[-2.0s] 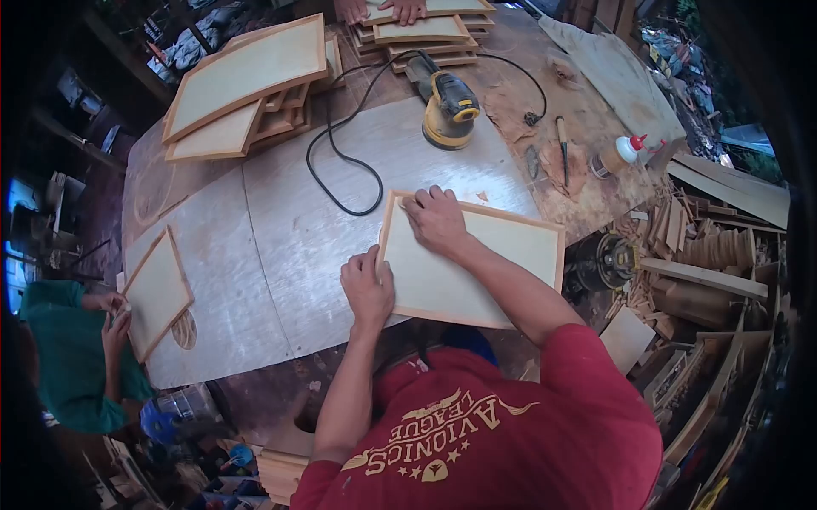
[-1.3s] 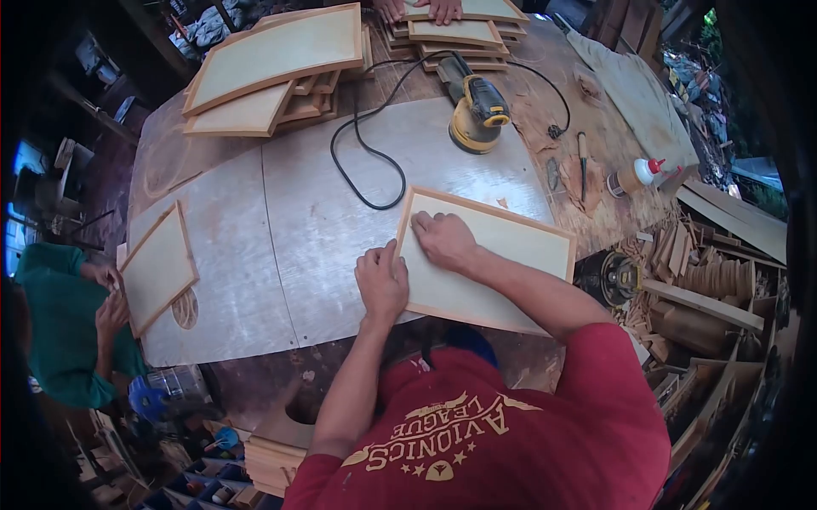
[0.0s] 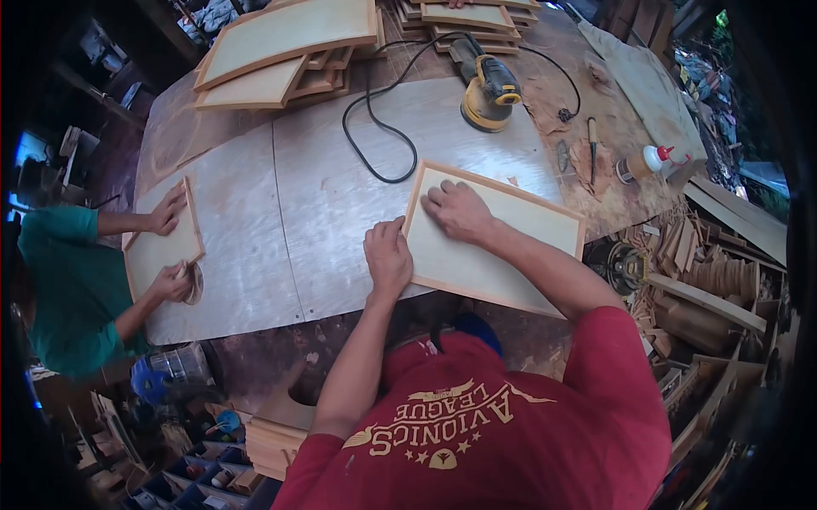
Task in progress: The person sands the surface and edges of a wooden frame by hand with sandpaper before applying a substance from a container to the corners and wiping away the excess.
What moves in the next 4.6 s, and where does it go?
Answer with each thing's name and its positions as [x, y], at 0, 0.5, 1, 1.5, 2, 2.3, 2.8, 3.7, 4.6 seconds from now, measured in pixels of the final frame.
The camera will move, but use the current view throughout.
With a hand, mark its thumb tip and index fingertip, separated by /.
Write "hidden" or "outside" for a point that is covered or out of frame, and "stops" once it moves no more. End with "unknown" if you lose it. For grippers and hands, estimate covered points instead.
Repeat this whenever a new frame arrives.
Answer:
folded sandpaper: [426, 204] [446, 273] [487, 257] [419, 245] [446, 240] [493, 256] [462, 222] [563, 227] [490, 204]
right hand: [437, 216]/[428, 204] [452, 285]/[438, 271] [495, 288]/[471, 282] [419, 284]/[403, 263] [444, 298]/[426, 266] [494, 309]/[475, 278] [466, 282]/[446, 252] [553, 273]/[540, 245] [493, 252]/[474, 222]

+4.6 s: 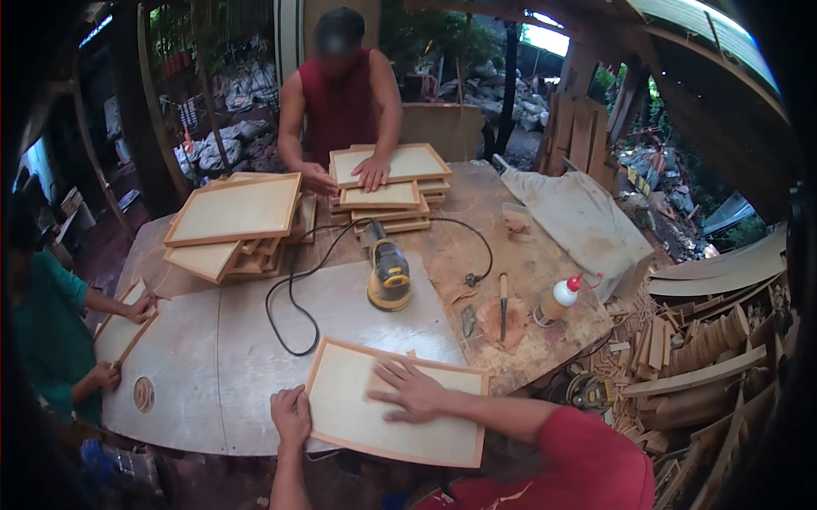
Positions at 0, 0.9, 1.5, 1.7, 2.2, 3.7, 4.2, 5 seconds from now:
folded sandpaper: [382, 376] [358, 377] [439, 378] [461, 389] [458, 386] [431, 427] [431, 433] [336, 422]
right hand: [385, 417]/[369, 391] [366, 404]/[356, 381] [446, 388]/[445, 373] [465, 386]/[471, 364] [440, 434]/[449, 393] [431, 421]/[427, 416] [452, 477]/[442, 438] [358, 463]/[348, 429]

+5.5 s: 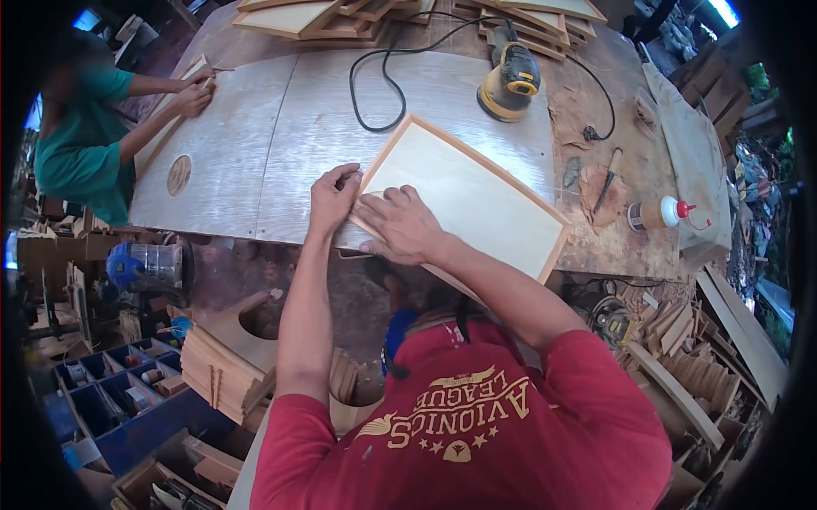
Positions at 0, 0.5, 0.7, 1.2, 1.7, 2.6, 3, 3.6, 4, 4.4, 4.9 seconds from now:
wooden frame with pale panel: [460, 207] [458, 209] [460, 209] [464, 215] [463, 215] [464, 216] [469, 215] [460, 247] [432, 267] [422, 278] [386, 278]
folded sandpaper: [369, 208] [420, 241] hidden hidden hidden [482, 199] [564, 255] [624, 345] [607, 326] [565, 276] [524, 286]
left hand: [357, 176]/[355, 166] [356, 181]/[357, 174] [351, 175]/[352, 168] [355, 176]/[354, 170] [354, 180]/[354, 173] [362, 183]/[359, 176] [364, 182]/[360, 178] [278, 265]/[279, 251] [280, 305]/[273, 283] [297, 352]/[311, 294] [318, 330]/[300, 290]
right hand: [363, 246]/[363, 209] [415, 285]/[414, 241] [366, 253]/[368, 209] [389, 245]/[400, 192] [376, 205]/[404, 160] [479, 215]/[494, 194] [552, 258]/[556, 249] [602, 345]/[605, 299] [597, 347]/[591, 305] [557, 279]/[552, 261] [518, 294]/[519, 282]

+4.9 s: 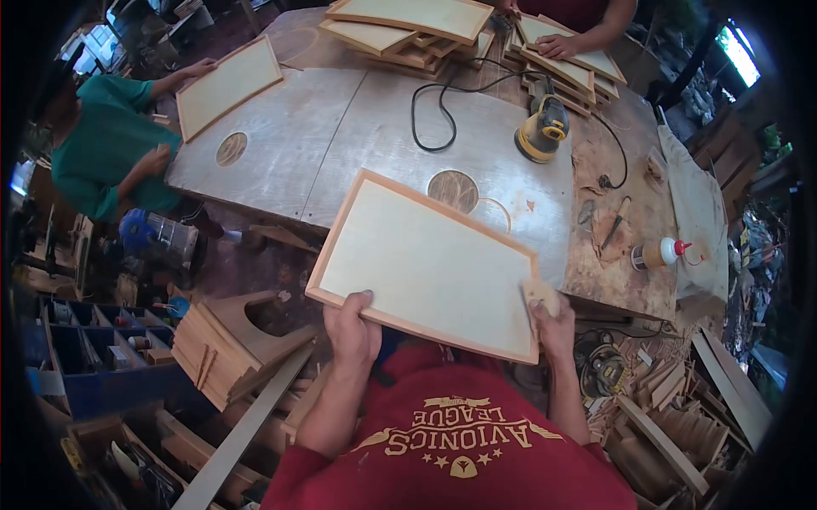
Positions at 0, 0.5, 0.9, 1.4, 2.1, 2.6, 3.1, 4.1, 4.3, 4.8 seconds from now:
wooden frame with pale panel: [428, 265] [406, 250] [401, 248] [398, 246] [401, 247] [424, 238] [432, 215] [465, 216] [465, 215] [465, 207]
folded sandpaper: [540, 297] [430, 212] [418, 202] [416, 207] [452, 197] [571, 260] [572, 235] [565, 227] [565, 229] [513, 246]
left hand: [366, 294]/[351, 259] [354, 273]/[355, 254] [353, 272]/[352, 252] [354, 273]/[352, 254] [351, 267]/[354, 248] [345, 242]/[353, 225] [330, 204]/[303, 187] [390, 153]/[379, 160] [396, 158]/[383, 157] [384, 193]/[377, 172]
right hand: [534, 302]/[535, 294] [435, 222]/[440, 207] [420, 205]/[426, 205] [416, 212]/[417, 208] [449, 201]/[452, 197] [570, 268]/[570, 251] [564, 234]/[578, 222] [559, 229]/[563, 217] [561, 231]/[568, 220] [510, 254]/[511, 234]

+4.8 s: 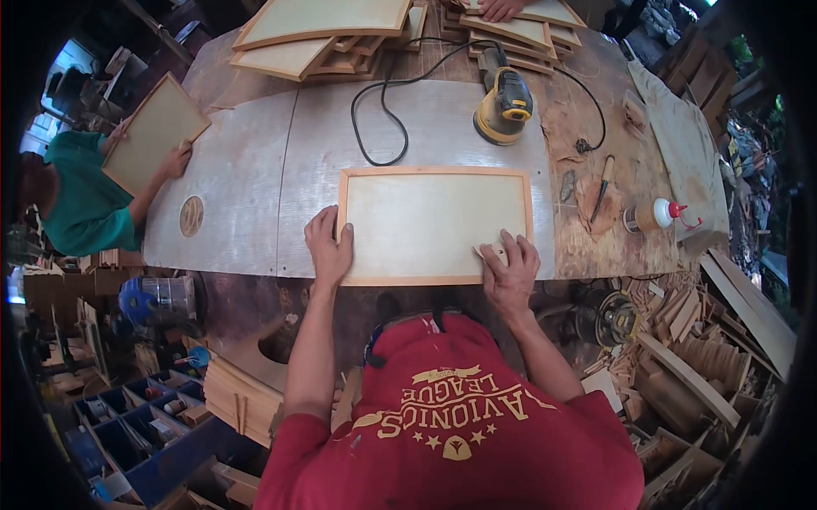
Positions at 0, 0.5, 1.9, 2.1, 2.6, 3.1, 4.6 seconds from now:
folded sandpaper: [493, 256] [401, 241] [354, 194] [356, 192] [401, 186] [362, 193] [452, 191]
right hand: [491, 264]/[489, 245] [374, 281]/[393, 239] [349, 211]/[354, 182] [353, 205]/[356, 183] [390, 201]/[394, 177] [353, 211]/[361, 187] [442, 205]/[447, 181]

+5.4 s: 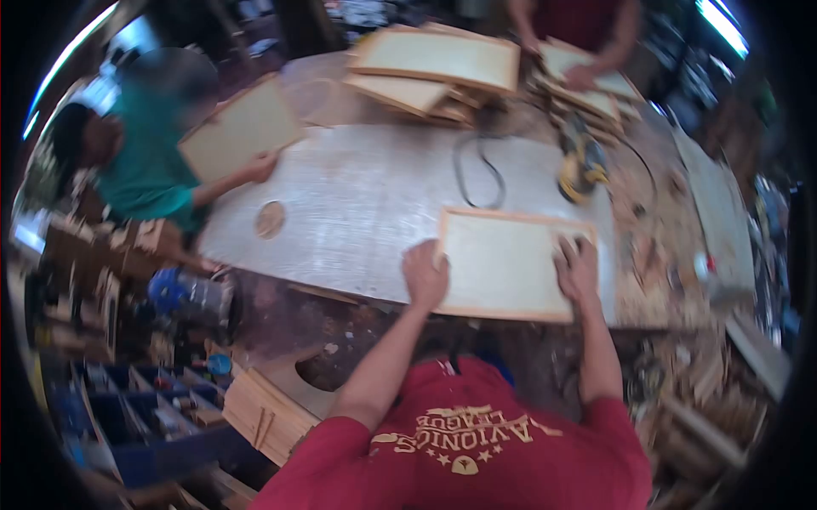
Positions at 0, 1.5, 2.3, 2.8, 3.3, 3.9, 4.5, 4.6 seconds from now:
folded sandpaper: [566, 249] [475, 281] [509, 294] [496, 291] [483, 295] [498, 284] [464, 295] [474, 295]
left hand: [443, 260]/[434, 241] [442, 260]/[434, 242] [444, 258]/[437, 241] [444, 258]/[436, 241] [443, 258]/[436, 243] [434, 307]/[422, 297] stops
right hand: [555, 258]/[563, 239] [457, 304]/[470, 275] [484, 318]/[504, 290] [476, 315]/[490, 289] [491, 306]/[492, 285] [498, 288]/[499, 271] [463, 301]/[464, 289] [471, 301]/[473, 289]

